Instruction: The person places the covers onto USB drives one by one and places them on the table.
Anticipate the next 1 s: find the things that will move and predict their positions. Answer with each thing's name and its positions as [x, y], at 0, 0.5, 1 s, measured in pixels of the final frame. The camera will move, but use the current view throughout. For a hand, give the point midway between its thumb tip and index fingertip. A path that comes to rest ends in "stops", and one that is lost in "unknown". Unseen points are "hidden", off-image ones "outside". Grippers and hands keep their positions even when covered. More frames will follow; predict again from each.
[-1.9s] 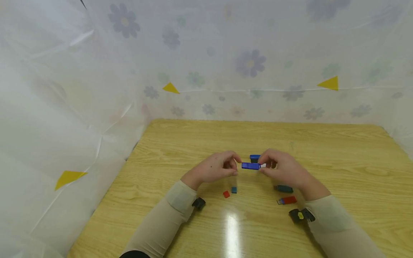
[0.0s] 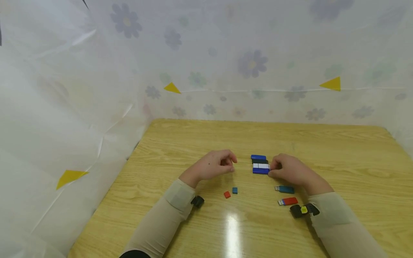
left hand: [238, 166] [235, 170] [232, 181]
right hand: [272, 172] [274, 169] [281, 161]

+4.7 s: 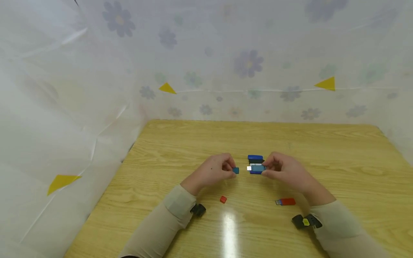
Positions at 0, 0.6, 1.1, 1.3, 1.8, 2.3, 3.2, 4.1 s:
teal USB drive: [257, 168] [249, 175] [249, 174] [249, 172] [249, 172] [260, 167] [261, 177] [261, 177]
teal USB cap: [236, 171] [240, 175] [240, 174] [241, 173] [241, 173] [252, 166] [254, 176] [254, 177]
left hand: [237, 173] [241, 177] [243, 177] [243, 176] [243, 175] [241, 165] [238, 164] [228, 183]
right hand: [265, 170] [257, 177] [255, 177] [256, 174] [258, 174] [268, 169] [271, 178] [274, 176]

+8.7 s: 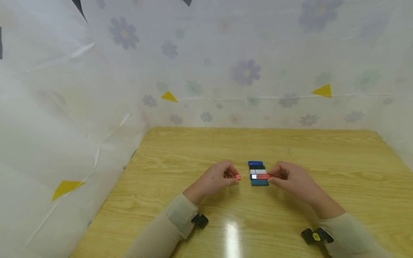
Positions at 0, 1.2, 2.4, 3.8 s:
red USB drive: [261, 176] [252, 179] [250, 179] [265, 188]
red USB cap: [238, 177] [240, 180] [240, 179] [258, 188]
right hand: [270, 178] [259, 181] [258, 181] [273, 190]

